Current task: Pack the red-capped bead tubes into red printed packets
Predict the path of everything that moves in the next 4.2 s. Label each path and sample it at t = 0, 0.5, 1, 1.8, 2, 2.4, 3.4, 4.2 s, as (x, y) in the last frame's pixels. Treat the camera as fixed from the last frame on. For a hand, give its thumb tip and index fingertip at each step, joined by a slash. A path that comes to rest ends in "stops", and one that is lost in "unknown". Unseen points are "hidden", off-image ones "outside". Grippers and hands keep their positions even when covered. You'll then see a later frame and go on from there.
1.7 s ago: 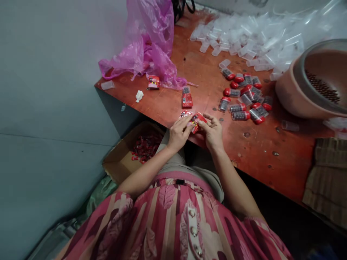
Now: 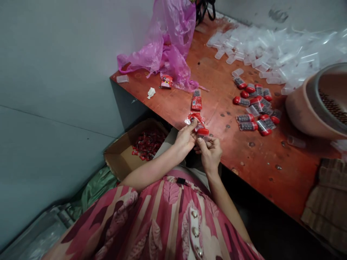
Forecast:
red printed packet: (196, 121) (205, 124) (206, 123) (206, 124) (209, 125) (201, 124) hidden hidden
red-capped bead tube: (203, 134) (207, 136) (209, 133) (207, 133) (210, 135) (202, 135) hidden hidden
left hand: (198, 118)/(196, 124) (208, 126)/(204, 132) (211, 129)/(209, 131) (212, 131)/(207, 135) (211, 133)/(206, 140) (204, 131)/(203, 137) (198, 124)/(200, 122) (192, 123)/(191, 126)
right hand: (200, 139)/(205, 140) (205, 139)/(209, 140) (206, 140)/(210, 139) (206, 139)/(208, 138) (206, 139)/(211, 139) (205, 143)/(208, 139) (201, 140)/(202, 142) (199, 121)/(204, 116)

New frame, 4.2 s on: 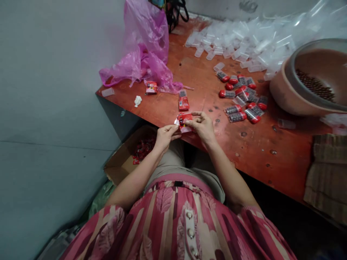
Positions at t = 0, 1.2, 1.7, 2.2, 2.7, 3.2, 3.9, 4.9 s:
red printed packet: (185, 123) (183, 125) (190, 126) (193, 125) (195, 124) (189, 124) hidden hidden
red-capped bead tube: (237, 117) (233, 121) (195, 136) (197, 136) (198, 134) (192, 134) hidden hidden
red printed packet: hidden hidden (180, 121) (180, 121) (180, 121) (180, 121) (180, 121) (192, 125)
left hand: (180, 124)/(181, 126) (183, 123)/(183, 127) (189, 122)/(191, 127) (197, 128)/(196, 131) (199, 130)/(198, 135) (193, 130)/(193, 133) (166, 138)/(168, 138) (190, 125)/(193, 127)
right hand: (186, 121)/(192, 115) (228, 122)/(231, 120) (193, 142)/(198, 138) (195, 140)/(198, 138) (196, 138)/(199, 138) (196, 141)/(199, 139) (194, 137)/(196, 137) (194, 125)/(198, 119)

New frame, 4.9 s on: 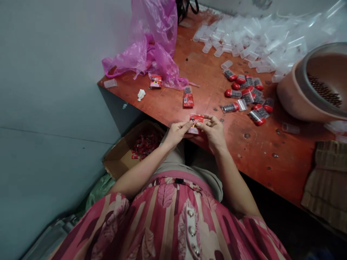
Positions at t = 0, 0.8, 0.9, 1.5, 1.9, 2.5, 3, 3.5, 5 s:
red printed packet: (196, 123) (182, 125) (182, 124) (191, 121) (194, 122) (191, 119) (173, 129) hidden hidden
red-capped bead tube: (231, 108) (212, 115) (210, 116) (196, 133) (198, 133) (194, 130) (175, 135) hidden hidden
stack of red printed packets: (156, 82) (156, 82) (156, 82) (156, 82) (156, 82) (156, 82) (156, 82) (156, 82) (166, 95)
left hand: (193, 123)/(195, 125) (183, 123)/(184, 125) (181, 122)/(183, 124) (194, 121)/(195, 127) (198, 127)/(197, 131) (197, 126)/(196, 130) (176, 135)/(177, 137) (152, 119)/(152, 116) (170, 94)/(163, 92)

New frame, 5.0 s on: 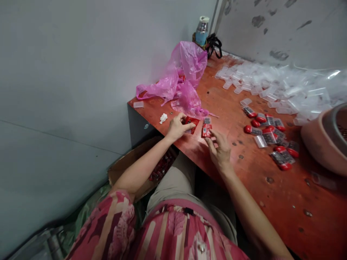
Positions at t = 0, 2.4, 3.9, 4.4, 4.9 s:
stack of red printed packets: (190, 124) (183, 127) stops
small bunch of red packets: hidden (242, 195) (198, 167) (197, 156) (198, 164)
left hand: (194, 124)/(187, 121) (177, 138)/(178, 134) unknown
right hand: (207, 139)/(208, 131) (229, 167)/(228, 173) (196, 160)/(197, 163) (198, 158)/(200, 162) (195, 156)/(198, 160)

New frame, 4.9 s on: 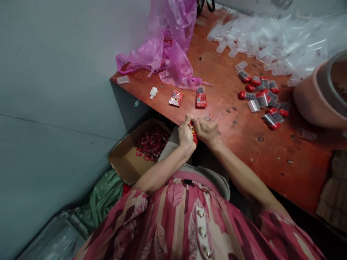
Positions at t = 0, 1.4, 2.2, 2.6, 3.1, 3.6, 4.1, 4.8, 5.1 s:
small bunch of red packets: (193, 133) (205, 121) stops
red printed packet: hidden (209, 129) (211, 128) (204, 127) (200, 125) (207, 127) (210, 126) (212, 121) (207, 123)
red-capped bead tube: (272, 122) (272, 122) (254, 127) (253, 126) (214, 138) (213, 139) (218, 134) (217, 134) (213, 136)
right hand: (189, 124)/(192, 130) (213, 125)/(216, 117) (262, 128)/(254, 122) (245, 126)/(255, 127) (218, 143)/(218, 141) (217, 145)/(216, 140) (222, 141)/(220, 137) (218, 141)/(218, 137) (213, 143)/(215, 139)

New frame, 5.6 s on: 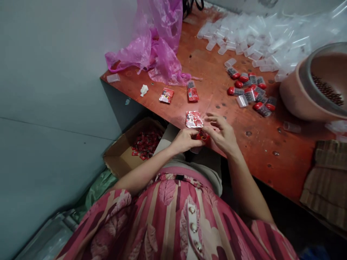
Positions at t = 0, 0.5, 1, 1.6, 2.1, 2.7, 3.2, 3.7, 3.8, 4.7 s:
red printed packet: (202, 136) (192, 119) (192, 120) hidden hidden hidden hidden hidden hidden hidden
red printed packet: hidden hidden hidden hidden hidden (198, 120) (192, 125) (188, 122) (184, 123) (179, 107)
empty clear plastic tube: (242, 101) (242, 101) (242, 101) (242, 101) (242, 101) (242, 101) (239, 100) outside hidden hidden
bunch of red-capped bead tubes: (256, 97) (256, 97) (256, 97) (256, 97) (256, 97) (256, 97) (256, 97) (256, 97) (256, 97) (233, 113)
left hand: (204, 142)/(201, 142) (197, 123)/(196, 125) (200, 127)/(201, 131) (157, 133)/(155, 131) (192, 121)/(193, 117) (200, 121)/(199, 124) (195, 123)/(192, 128) (189, 123)/(186, 127) (185, 123)/(183, 126) (180, 108)/(178, 110)
right hand: (205, 128)/(206, 125) (198, 135)/(201, 131) (200, 132)/(202, 132) (200, 129)/(201, 131) (205, 127)/(205, 131) (202, 118)/(204, 115) (238, 100)/(240, 100) (311, 46)/(329, 27) (296, 62)/(299, 56) (233, 91)/(237, 82)

